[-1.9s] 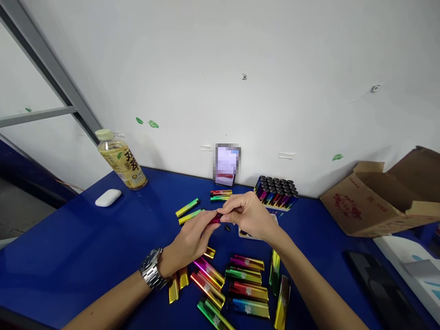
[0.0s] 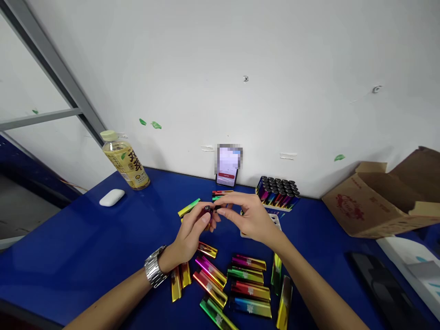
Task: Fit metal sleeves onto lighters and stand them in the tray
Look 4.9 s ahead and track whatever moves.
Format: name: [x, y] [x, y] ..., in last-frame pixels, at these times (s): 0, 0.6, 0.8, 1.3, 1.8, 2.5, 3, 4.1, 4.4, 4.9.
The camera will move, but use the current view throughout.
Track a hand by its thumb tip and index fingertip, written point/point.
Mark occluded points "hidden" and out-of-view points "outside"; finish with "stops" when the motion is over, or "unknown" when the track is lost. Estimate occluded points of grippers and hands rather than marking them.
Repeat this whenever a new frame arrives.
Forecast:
magenta metallic lighter: [208, 212] [210, 213] [210, 213] [211, 214] [213, 223] [213, 234] [213, 231] [216, 221] [216, 216] [215, 212]
small black lighter cap: [217, 207] [216, 207] [215, 208] [216, 212] [218, 221] [217, 233] [217, 231] hidden hidden hidden
left hand: [209, 213]/[217, 210] [212, 214]/[221, 218] [213, 214]/[220, 220] [212, 218]/[211, 220] [212, 225]/[211, 231] [211, 234]/[209, 243] [215, 233]/[207, 240] [218, 223]/[214, 228] [220, 220]/[220, 218] [215, 214]/[220, 210]
right hand: [219, 210]/[211, 206] [218, 209]/[208, 205] [218, 210]/[208, 207] [218, 213]/[211, 216] [221, 222]/[218, 228] [219, 241]/[218, 235] [218, 238]/[218, 234] [219, 219]/[222, 228] [220, 214]/[219, 226] [221, 203]/[218, 213]

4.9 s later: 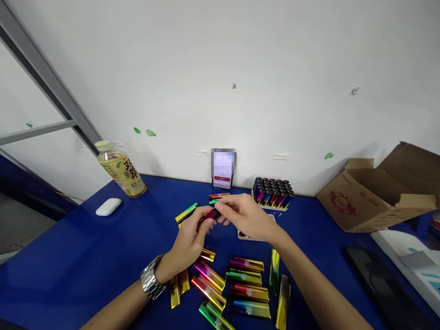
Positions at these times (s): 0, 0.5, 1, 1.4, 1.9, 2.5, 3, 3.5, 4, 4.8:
magenta metallic lighter: [210, 215] [203, 223] [201, 229] [202, 233] [202, 233] [204, 224] [204, 226] [203, 228] [203, 228] [202, 222]
left hand: [211, 218]/[215, 213] [212, 223]/[207, 232] [204, 227]/[200, 243] [204, 215]/[202, 241] [205, 217]/[201, 242] [206, 210]/[204, 236] [207, 211]/[204, 238] [205, 211]/[199, 238] [205, 210]/[201, 238] [212, 219]/[201, 232]
right hand: [215, 206]/[214, 216] [214, 211]/[209, 218] [205, 229]/[192, 229] [207, 221]/[203, 225] [209, 224]/[204, 226] [212, 219]/[213, 223] [213, 222]/[212, 226] [207, 222]/[205, 227] [206, 216]/[205, 231] [229, 191]/[217, 199]

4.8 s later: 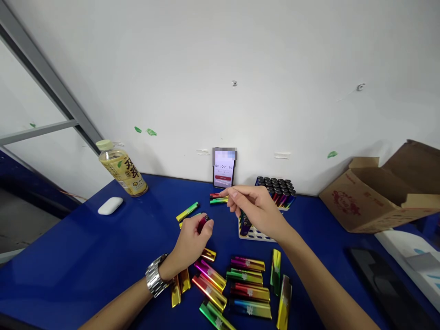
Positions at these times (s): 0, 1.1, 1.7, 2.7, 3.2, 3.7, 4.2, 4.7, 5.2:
magenta metallic lighter: [203, 222] [199, 219] [211, 219] [259, 224] [254, 227] [255, 223] stops
green-gold lighter: [187, 221] [187, 221] [187, 221] [201, 219] [204, 218] [229, 238] [290, 217] [289, 224] [287, 223]
green-gold lighter: [187, 212] [187, 212] [187, 212] [187, 212] [187, 212] [187, 212] [192, 208] [196, 208] [197, 208]
left hand: [213, 218]/[202, 232] [206, 214]/[199, 228] [220, 226]/[214, 207] [203, 213]/[204, 211] [206, 217]/[206, 215] [234, 235]/[222, 232] [197, 206]/[191, 205] [198, 211]/[191, 211] [198, 212]/[192, 210]
right hand: [230, 190]/[218, 198] [232, 193]/[222, 202] [210, 219]/[210, 218] [260, 225]/[258, 221] [250, 229]/[260, 237] [225, 256]/[231, 248] [276, 217]/[280, 225] [282, 212]/[286, 229] [278, 216]/[286, 231]

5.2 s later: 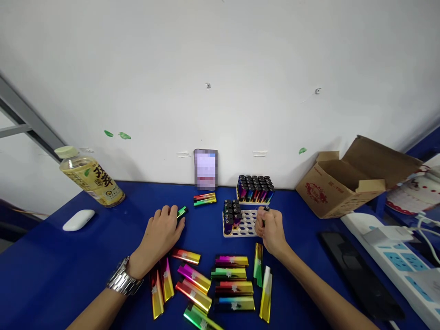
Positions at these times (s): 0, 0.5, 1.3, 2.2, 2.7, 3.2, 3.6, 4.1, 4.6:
green-gold lighter: [264, 217] [263, 215] [245, 225] [241, 224] stops
green-gold lighter: [180, 213] [189, 216] [194, 217] [219, 231] [266, 202] [259, 205] [251, 198] [245, 205] [245, 207]
red-gold lighter: [204, 196] [204, 196] [204, 196] [204, 196] [204, 196] [205, 197] [211, 204] [209, 205] [207, 204]
green-gold lighter: [205, 202] [205, 202] [205, 202] [205, 202] [205, 202] [206, 202] [209, 209] stops
left hand: [181, 216]/[175, 215] [187, 218]/[187, 216] [192, 220]/[193, 217] [214, 238]/[219, 225] [201, 203]/[199, 193] [201, 206]/[201, 199] [202, 212]/[205, 204] [203, 209]/[204, 205] [201, 204]/[202, 203]
right hand: [258, 212]/[266, 225] [258, 207]/[257, 219] [248, 220]/[249, 226] [230, 239]/[229, 224] [266, 194]/[262, 205] [257, 197]/[258, 213] [251, 194]/[243, 198] [244, 203]/[238, 205] [246, 202]/[245, 213]

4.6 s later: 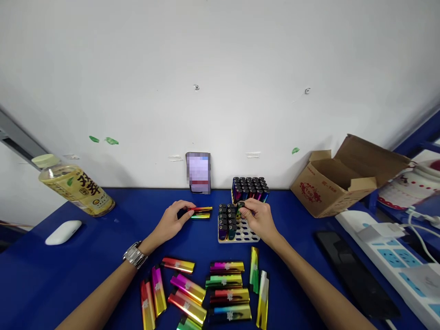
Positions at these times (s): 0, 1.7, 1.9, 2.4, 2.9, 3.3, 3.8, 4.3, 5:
green-gold lighter: [239, 211] [231, 207] [231, 209] [231, 209] [231, 209] [231, 209] [231, 209] hidden hidden
red-gold lighter: [201, 209] hidden [201, 180] [257, 198] [255, 206] [249, 204] [239, 211] [234, 211] [232, 212]
green-gold lighter: [200, 216] [200, 216] [200, 216] [200, 216] [199, 218] [198, 218] [194, 212] [188, 204] [258, 204]
right hand: [240, 205]/[240, 217] [232, 207]/[226, 206] [236, 206]/[231, 195] [248, 198]/[252, 209] [248, 200]/[255, 213] [247, 198]/[243, 210] [238, 209]/[239, 212] [233, 215]/[234, 201] [259, 190]/[254, 209]

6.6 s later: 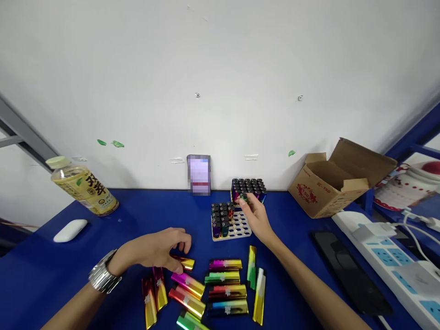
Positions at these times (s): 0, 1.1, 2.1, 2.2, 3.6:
green-gold lighter: [244, 199] [233, 219] stops
red-gold lighter: [181, 262] [193, 208] [260, 214] [260, 214] [258, 206]
pink-gold lighter: [188, 283] [188, 283] [188, 283] [188, 283] [200, 266]
red-gold lighter: [187, 302] [187, 302] [187, 302] [187, 302] [201, 281]
green-gold lighter: [192, 322] [192, 322] [192, 322] [192, 322] [211, 305]
red-gold lighter: [149, 303] [149, 303] [149, 303] [149, 303] [161, 265]
pink-gold lighter: [159, 289] [159, 289] [159, 289] [159, 289] [173, 258]
left hand: [182, 269]/[184, 256] [194, 212]/[189, 211] [217, 231]/[212, 202] [214, 232]/[210, 202] [206, 308]/[202, 252]
right hand: [242, 200]/[237, 201] [234, 218]/[237, 223] [256, 207]/[261, 218] [256, 209]/[260, 219] [248, 204]/[250, 205]

